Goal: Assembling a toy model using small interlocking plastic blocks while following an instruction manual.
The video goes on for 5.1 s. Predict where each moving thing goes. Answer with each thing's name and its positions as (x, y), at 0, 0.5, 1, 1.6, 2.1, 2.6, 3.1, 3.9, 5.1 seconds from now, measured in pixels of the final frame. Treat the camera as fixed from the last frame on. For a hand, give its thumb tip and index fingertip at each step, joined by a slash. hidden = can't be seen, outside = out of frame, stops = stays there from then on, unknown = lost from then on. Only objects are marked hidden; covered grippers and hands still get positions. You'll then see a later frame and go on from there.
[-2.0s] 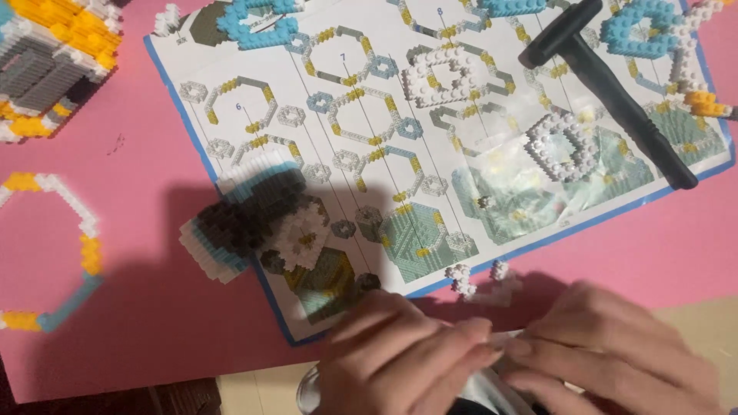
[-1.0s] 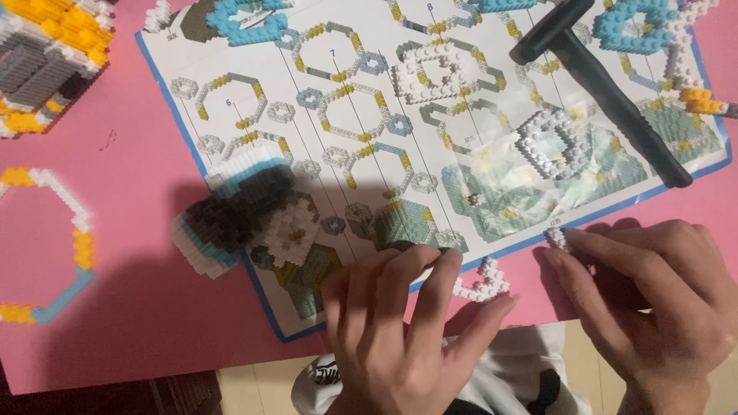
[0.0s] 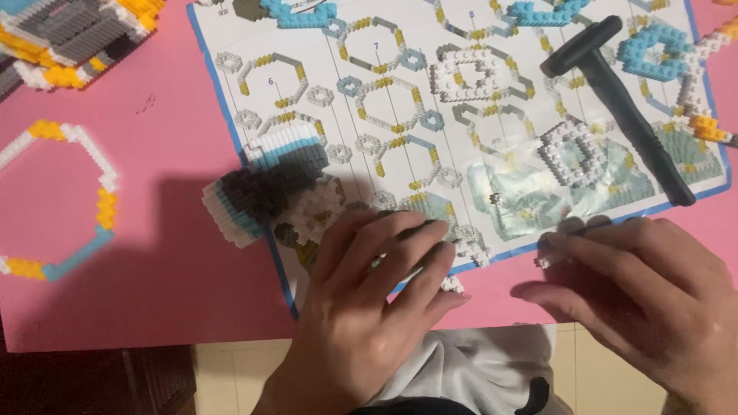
white block ring: (464, 263) (471, 265) (473, 271) (468, 271) (465, 268) (465, 267) (470, 276) (466, 337) (477, 274)
short white block piece: (543, 261) (526, 270) (463, 287) (459, 287) hidden hidden hidden hidden hidden
tiny white block: (495, 198) (495, 198) (495, 198) (495, 198) (495, 198) (495, 198) (495, 198) (495, 198) (505, 209)
left hand: (460, 289)/(450, 250) (472, 332)/(457, 247) (475, 342)/(460, 249) (470, 345)/(455, 250) (472, 343)/(456, 246) (468, 337)/(456, 246) (476, 362)/(460, 255) (446, 409)/(447, 297) (454, 282)/(446, 258)
right hand: (527, 300)/(557, 242) (535, 285)/(531, 264) (474, 303)/(473, 284) (471, 308)/(465, 282) (467, 310)/(464, 280) (460, 345)/(482, 280) (479, 302)/(509, 267) (437, 373)/(478, 306) (525, 218)/(523, 203)

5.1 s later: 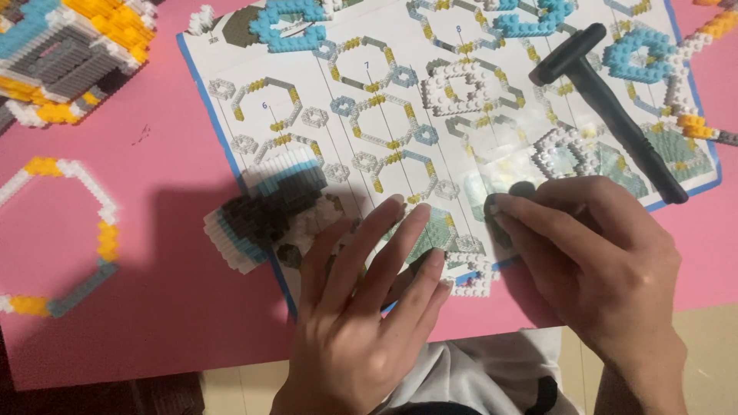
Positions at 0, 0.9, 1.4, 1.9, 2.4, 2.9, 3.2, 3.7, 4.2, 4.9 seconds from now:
white block ring: (468, 274) (442, 274) (448, 270) (451, 266) (453, 275) (453, 270) (458, 274) (460, 260) (464, 263) (449, 258)
tiny white block: (492, 209) (448, 270) hidden hidden hidden (535, 278) (523, 270) (514, 271) (509, 270) (499, 272)
left hand: (446, 284)/(437, 261) (444, 290)/(427, 264) (449, 293)/(427, 258) (443, 301)/(430, 272) (412, 283)/(425, 289) (455, 299)/(431, 276) (491, 324)/(431, 266) (458, 287)/(445, 262) (432, 296)/(452, 248) (437, 273)/(437, 244)
right hand: (512, 217)/(509, 203) (449, 297)/(453, 267) (465, 320)/(459, 277) (496, 310)/(478, 288) (485, 292)/(468, 270) (542, 290)/(546, 270) (526, 294)/(537, 270) (518, 285)/(529, 268) (516, 288)/(523, 268) (508, 286)/(504, 266)

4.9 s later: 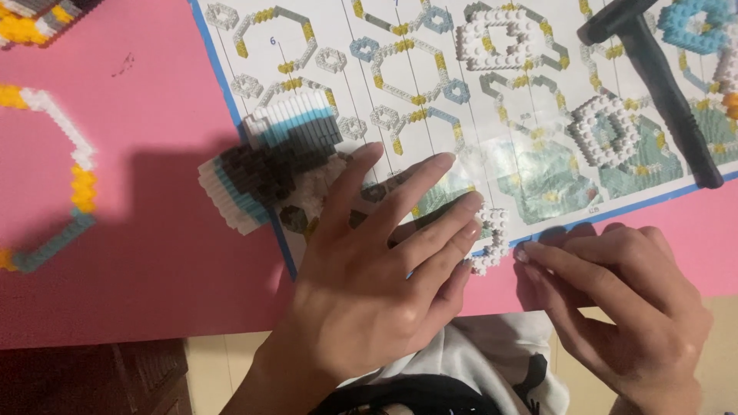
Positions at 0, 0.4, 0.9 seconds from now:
right hand: (531, 271)/(533, 250) (516, 283)/(528, 252) (517, 280)/(523, 260)

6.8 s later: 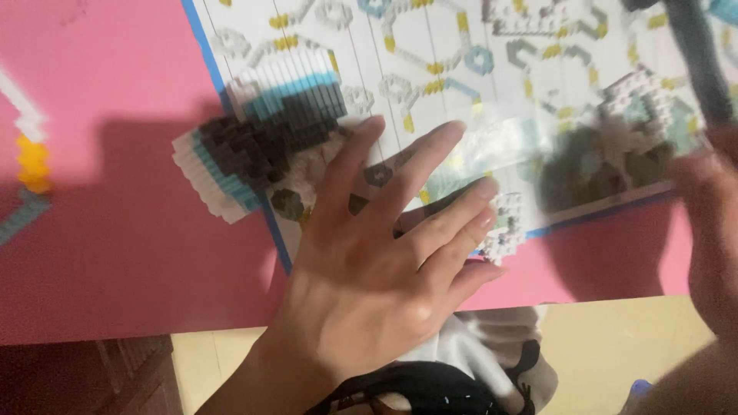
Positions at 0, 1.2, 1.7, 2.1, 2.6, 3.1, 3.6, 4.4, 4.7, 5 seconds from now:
white block ring: (500, 227) (528, 272) (535, 285) (524, 282) (528, 273) (517, 263) (523, 318) (532, 313) stops
black toy hammer: (701, 58) (565, 334) (659, 354) outside outside outside outside outside outside outside
left hand: (504, 255)/(488, 210) (504, 324)/(513, 281) (528, 336)/(507, 292) (521, 309)/(515, 271) (532, 307)/(518, 238) (531, 293)/(498, 237) (529, 336)/(518, 318) (536, 338)/(561, 293) (473, 386)/(505, 407) (455, 367)/(441, 381)
right hand: (695, 162)/(668, 138) (616, 357)/(602, 371) (717, 398)/(667, 383) outside outside outside outside (736, 197)/outside outside (482, 352)/(566, 286)

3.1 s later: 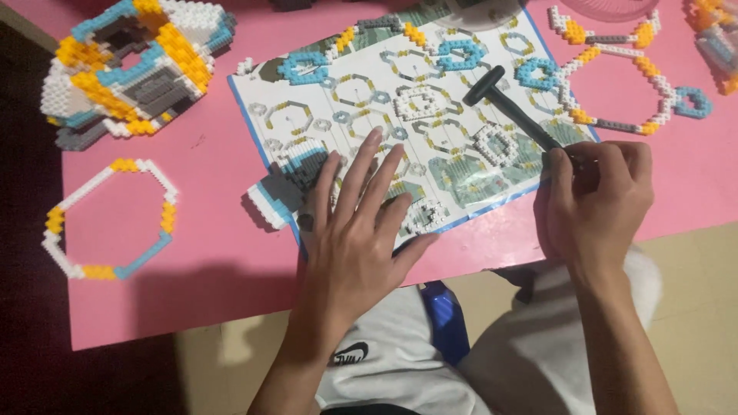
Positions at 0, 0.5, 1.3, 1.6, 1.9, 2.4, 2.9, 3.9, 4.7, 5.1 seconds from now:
white block ring: (423, 217) (432, 242) (442, 245) (442, 245) (442, 245) (445, 252) stops
left hand: (435, 231)/(408, 204) (440, 253)/(427, 240) (452, 262)/(439, 216) (432, 317)/(451, 318) (414, 301)/(405, 310) (427, 300)/(417, 256) (429, 298)/(419, 247) (430, 297)/(432, 255) stops
right hand: (559, 155)/(572, 155) (550, 159)/(566, 160) (543, 170)/(570, 163) (558, 180)/(584, 172) (433, 294)/(462, 231) (446, 293)/(461, 250) (447, 291)/(462, 252) (446, 295)/(463, 257) (497, 302)/(494, 294) (439, 297)/(460, 246)

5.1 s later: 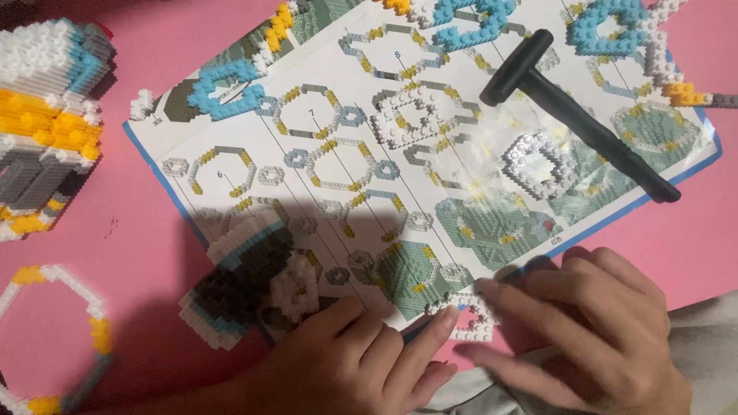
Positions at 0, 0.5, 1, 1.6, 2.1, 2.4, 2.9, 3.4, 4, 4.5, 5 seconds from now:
white block ring: (467, 317) (486, 329) (493, 361) (478, 346) (469, 343) (457, 322) (462, 322) (466, 313) (468, 320) (465, 318) (465, 327)
left hand: (448, 363)/(440, 304) (440, 335)/(432, 297) (429, 344)/(444, 308) (429, 331)/(455, 338) (455, 353)/(439, 327) (444, 331)/(419, 307) (443, 339)/(430, 293) (452, 339)/(435, 298) (448, 336)/(449, 286) (447, 335)/(445, 284) (410, 367)/(464, 355)
right hand: (459, 355)/(486, 287) (499, 341)/(518, 328) (506, 373)/(515, 342) (503, 360)/(526, 367) (475, 364)/(506, 350) (472, 346)/(495, 321) (481, 378)/(499, 297) (492, 366)/(501, 306) (477, 363)/(477, 290) (473, 361)/(485, 303) (488, 371)/(494, 300)

